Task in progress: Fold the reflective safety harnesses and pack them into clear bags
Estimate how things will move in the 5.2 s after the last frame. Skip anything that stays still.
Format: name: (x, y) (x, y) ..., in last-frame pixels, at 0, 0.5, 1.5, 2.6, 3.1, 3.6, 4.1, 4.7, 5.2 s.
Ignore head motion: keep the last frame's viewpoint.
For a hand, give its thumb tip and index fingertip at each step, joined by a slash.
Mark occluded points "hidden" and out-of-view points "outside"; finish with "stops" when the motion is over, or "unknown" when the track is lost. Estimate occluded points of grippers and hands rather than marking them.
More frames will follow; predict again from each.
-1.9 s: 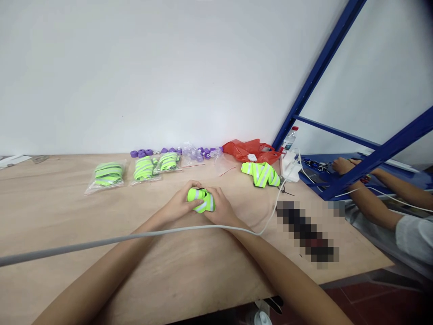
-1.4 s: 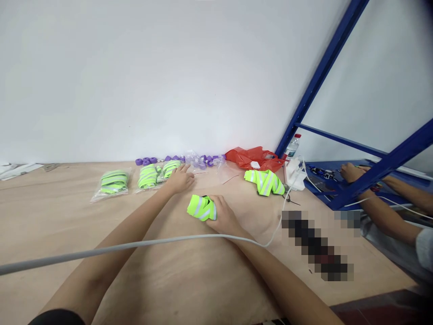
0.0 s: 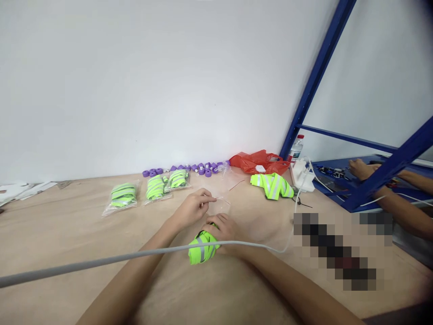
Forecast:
neon yellow reflective harness: (202, 248) (204, 244) (221, 208) hidden hidden (229, 204) (222, 206) stops
clear zip bag: (218, 202) (216, 204) (193, 192) hidden hidden (208, 182) (203, 190) stops
left hand: (206, 201)/(218, 201) (205, 211)/(214, 204) (206, 203)/(209, 200) (203, 200)/(198, 211) (215, 208)/(217, 210) (217, 204)/(219, 215) (226, 206)/(224, 200) stops
right hand: (210, 243)/(200, 230) (212, 245)/(201, 228) (224, 218)/(227, 207) unknown

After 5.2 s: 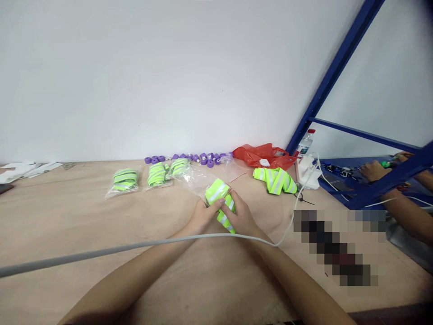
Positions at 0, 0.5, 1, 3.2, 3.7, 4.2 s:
neon yellow reflective harness: (220, 199) (220, 200) (219, 195) (206, 189) (207, 191) (204, 194)
clear zip bag: (202, 181) (202, 182) (207, 183) (205, 188) (206, 190) (204, 194)
right hand: (221, 201)/(219, 189) (224, 204)/(223, 187) (224, 201)/(235, 189) (221, 203)/(220, 200) (220, 206)/(218, 204) (215, 209)/(211, 201)

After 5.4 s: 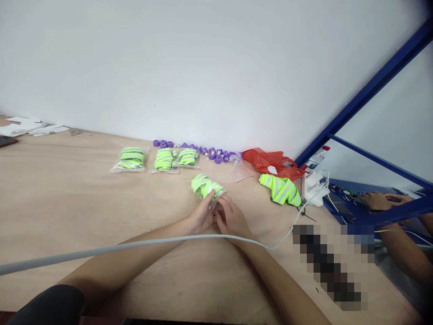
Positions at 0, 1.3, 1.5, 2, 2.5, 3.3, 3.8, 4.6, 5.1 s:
neon yellow reflective harness: (207, 188) (212, 189) (216, 190) (216, 190) (217, 190) (217, 189) (220, 190) (225, 209) (219, 231)
clear zip bag: (208, 189) (214, 192) (216, 194) (216, 193) (217, 193) (217, 191) (220, 192) (225, 209) (219, 229)
left hand: (215, 190)/(227, 195) (221, 197)/(229, 202) (223, 201)/(230, 205) (216, 192)/(218, 214) (218, 205)/(213, 212) (218, 202)/(212, 207) (224, 196)/(216, 210) (227, 191)/(228, 194) (225, 196)/(221, 198)
right hand: (218, 211)/(213, 198) (239, 196)/(239, 192) (232, 196)/(235, 197) (231, 199)/(234, 196) (231, 199)/(231, 194) (229, 199)/(233, 193) (229, 203)/(225, 201) (242, 199)/(244, 192) (232, 201)/(232, 205)

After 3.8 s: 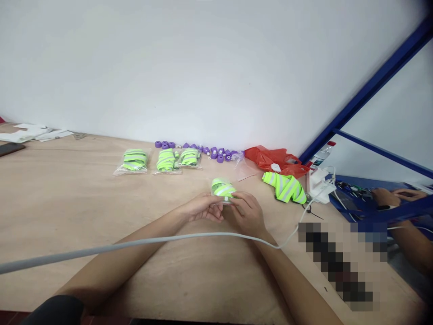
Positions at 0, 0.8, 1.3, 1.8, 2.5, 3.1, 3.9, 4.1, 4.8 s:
neon yellow reflective harness: (223, 190) (228, 209) (223, 231) (222, 231) (222, 239) (222, 245) (221, 250) stops
clear zip bag: (223, 191) (228, 209) (223, 228) (222, 228) (221, 237) (221, 243) (220, 249) stops
left hand: (227, 195)/(220, 209) (230, 190)/(231, 194) (228, 195)/(225, 198) (228, 195)/(225, 197) (230, 204)/(227, 207) (230, 209)/(227, 210) (229, 214)/(225, 214) (230, 214)/(224, 215) (229, 215)/(223, 218)
right hand: (233, 202)/(228, 201) (245, 198)/(248, 191) (235, 200)/(235, 204) (234, 199)/(234, 204) (228, 205)/(227, 209) (226, 209)/(226, 214) (224, 211)/(225, 216) stops

